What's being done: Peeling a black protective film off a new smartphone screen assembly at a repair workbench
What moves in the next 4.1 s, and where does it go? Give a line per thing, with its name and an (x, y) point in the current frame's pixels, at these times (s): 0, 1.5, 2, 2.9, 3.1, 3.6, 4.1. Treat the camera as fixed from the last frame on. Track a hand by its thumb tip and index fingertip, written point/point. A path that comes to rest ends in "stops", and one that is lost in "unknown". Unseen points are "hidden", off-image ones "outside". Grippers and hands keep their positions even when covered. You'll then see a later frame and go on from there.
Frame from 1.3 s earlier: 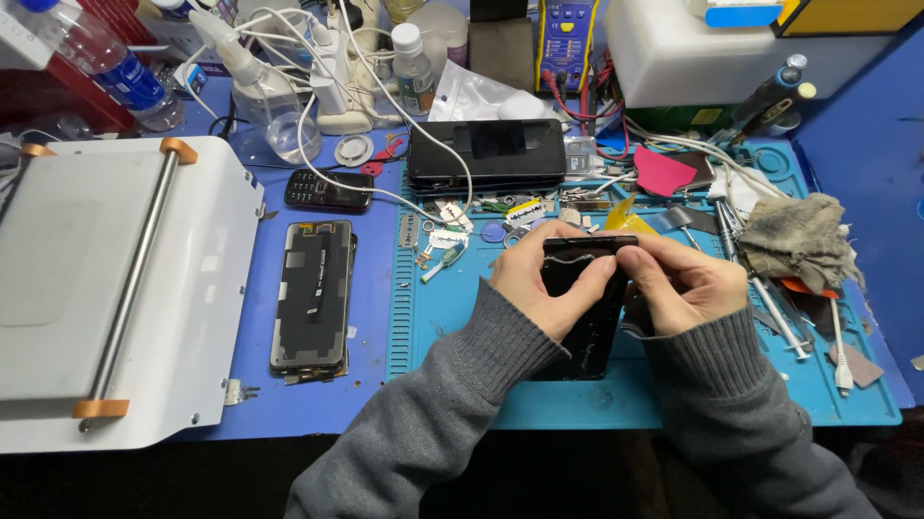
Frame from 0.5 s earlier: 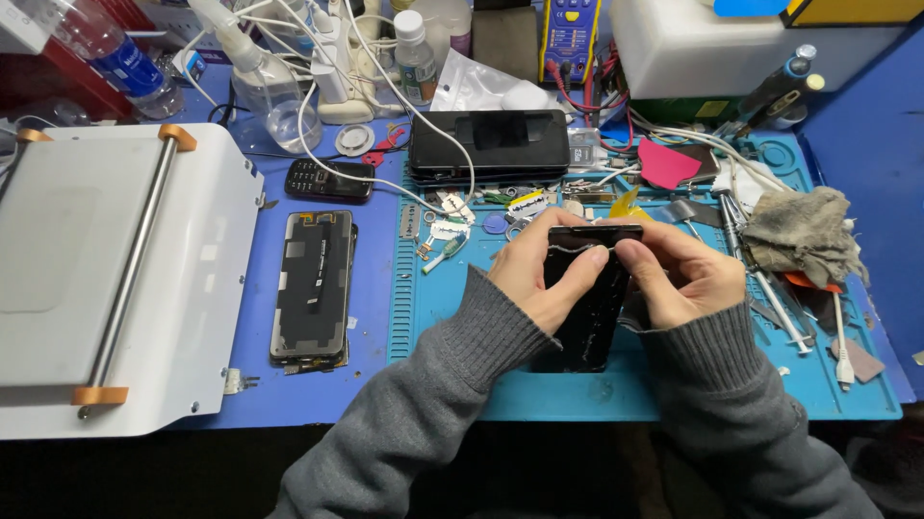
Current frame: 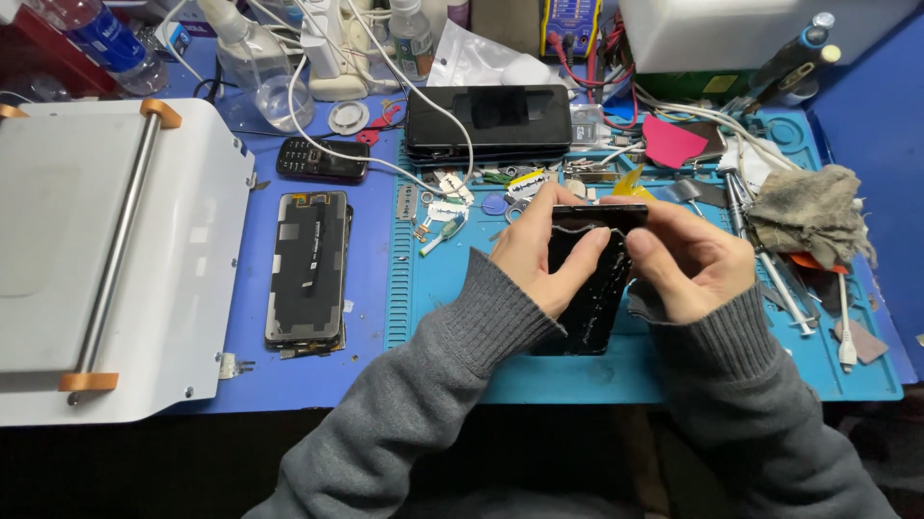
left hand: (605, 235)/(587, 214) (606, 237)/(578, 215) (615, 226)/(579, 210) (588, 224)/(573, 225) (586, 231)/(574, 225) (594, 220)/(569, 214) (604, 260)/(576, 217)
right hand: (627, 232)/(621, 200) (639, 227)/(627, 197) (632, 254)/(637, 205) (626, 228)/(618, 200) (606, 217)/(607, 196) (594, 244)/(605, 186) (591, 223)/(592, 191)

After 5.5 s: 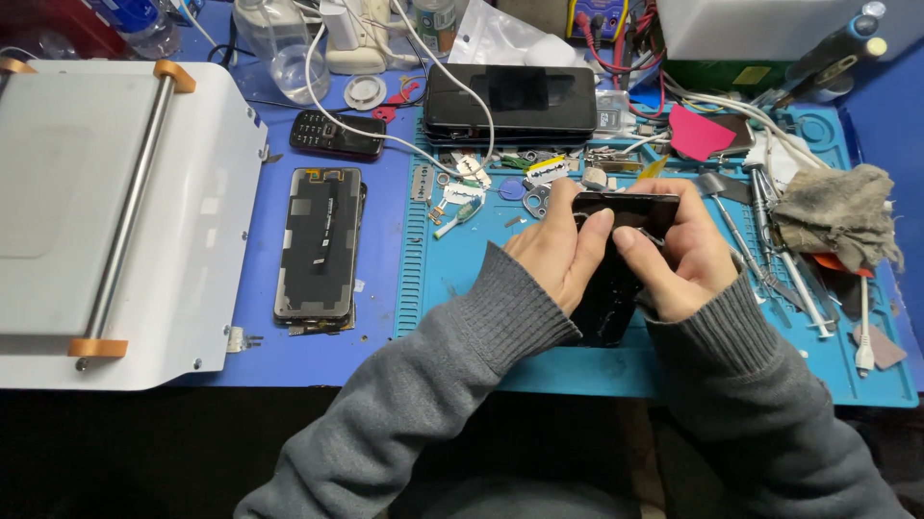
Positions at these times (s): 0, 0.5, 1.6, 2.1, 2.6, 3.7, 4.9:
left hand: (606, 217)/(588, 216) (606, 220)/(598, 214) (617, 232)/(597, 205) (607, 220)/(602, 201) (602, 235)/(597, 198) (609, 220)/(599, 193) (591, 236)/(621, 178)
right hand: (620, 233)/(625, 196) (617, 229)/(631, 198) (631, 244)/(639, 190) (621, 240)/(634, 198) (626, 225)/(634, 185) (630, 248)/(646, 190) (615, 238)/(632, 189)

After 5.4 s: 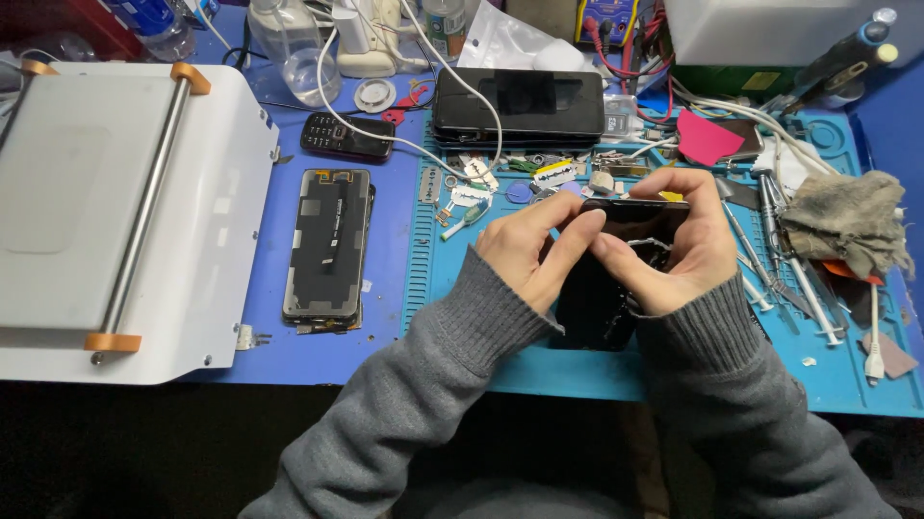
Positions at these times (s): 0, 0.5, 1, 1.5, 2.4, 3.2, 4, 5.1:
left hand: (595, 217)/(595, 238) (592, 232)/(614, 194) (591, 225)/(606, 216) (591, 214)/(603, 215) (600, 228)/(613, 197) (574, 218)/(594, 223) (591, 224)/(585, 245) (595, 237)/(588, 261)
right hand: (598, 240)/(641, 189) (612, 231)/(645, 190) (604, 235)/(641, 193) (604, 235)/(639, 194) (620, 231)/(646, 192) (598, 227)/(640, 199) (613, 240)/(638, 200) (632, 241)/(632, 202)

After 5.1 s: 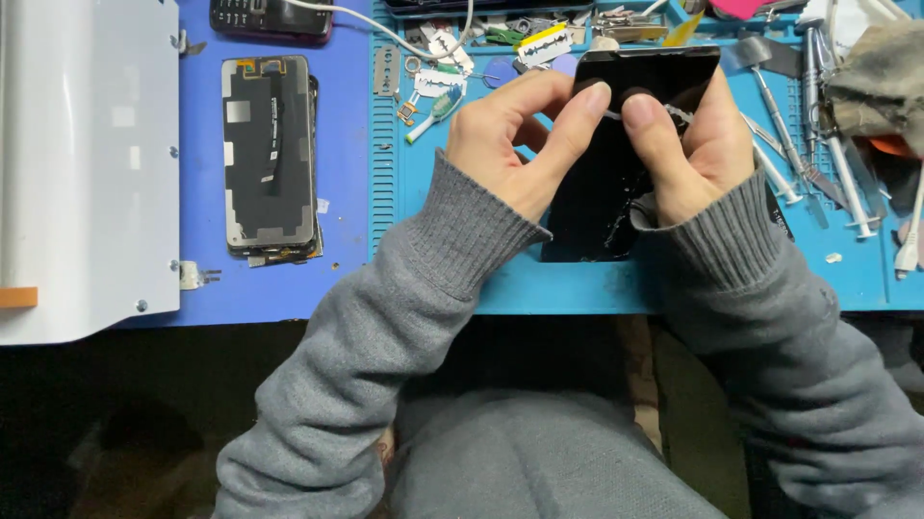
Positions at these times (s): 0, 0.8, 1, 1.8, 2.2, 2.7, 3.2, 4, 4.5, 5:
left hand: (596, 97)/(585, 135) (592, 104)/(580, 55) (596, 125)/(575, 66) (587, 138)/(573, 81) (594, 112)/(584, 59) (572, 100)/(579, 56) (591, 89)/(590, 75) (583, 91)/(594, 111) (572, 108)/(590, 106) (577, 90)/(589, 106)
right hand: (643, 102)/(643, 48) (635, 92)/(637, 32) (626, 97)/(643, 45) (627, 88)/(657, 66) (615, 111)/(662, 68) (602, 87)/(655, 60) (619, 97)/(670, 56) (621, 116)/(646, 39) (601, 88)/(628, 44) (598, 111)/(644, 49)

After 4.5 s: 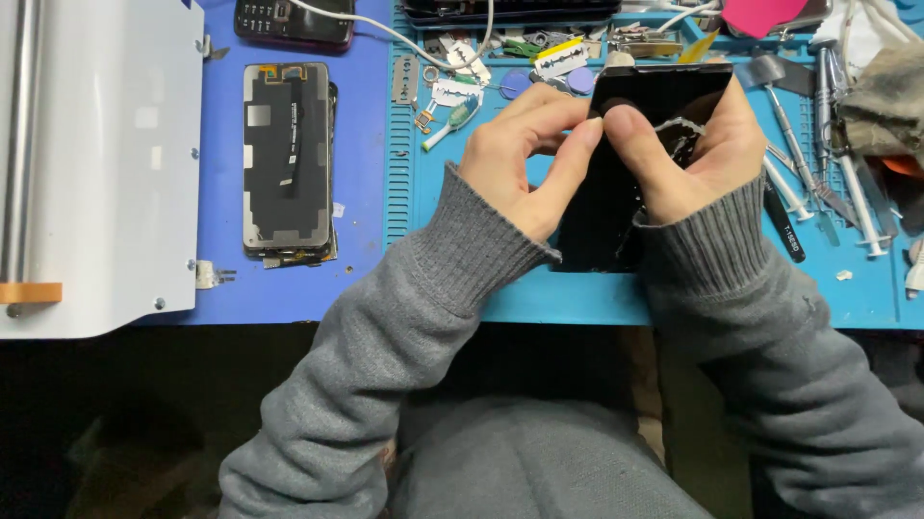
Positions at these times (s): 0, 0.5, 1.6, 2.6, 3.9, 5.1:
left hand: (593, 128)/(610, 126) (599, 111)/(609, 126) (599, 123)/(624, 95) (587, 137)/(614, 71) (600, 109)/(620, 89) (637, 104)/(636, 90)
right hand: (622, 109)/(650, 67) (618, 131)/(666, 73) (627, 96)/(668, 76) (609, 115)/(672, 69) (671, 127)/(695, 71) (711, 97)/(677, 116)

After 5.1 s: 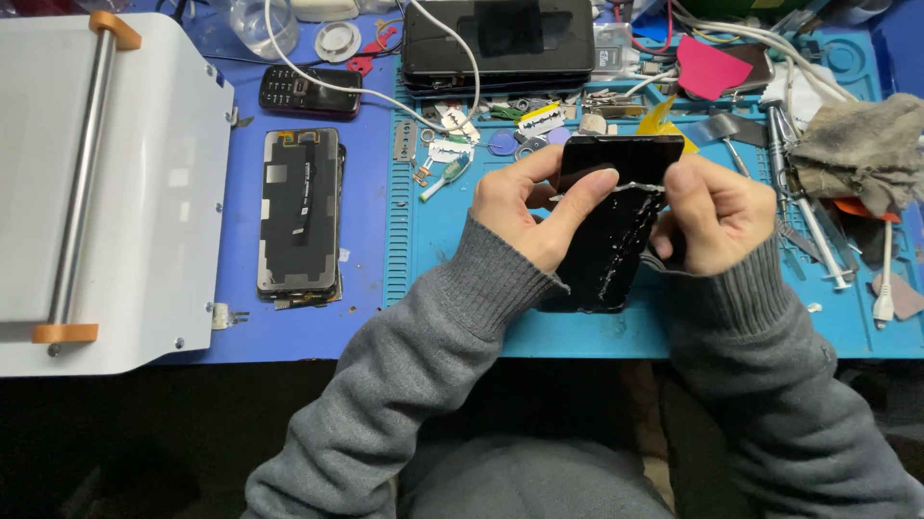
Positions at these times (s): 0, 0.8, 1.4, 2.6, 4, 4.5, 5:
left hand: (608, 177)/(607, 165) (610, 194)/(605, 196) (606, 206)/(611, 192) (616, 203)/(618, 187) (617, 200)/(620, 178) stops
right hand: (670, 169)/(646, 183) (660, 166)/(664, 193) (644, 182)/(654, 201) (671, 203)/(659, 209) (654, 212)/(643, 172) (646, 207)/(641, 175) (660, 198)/(653, 218)

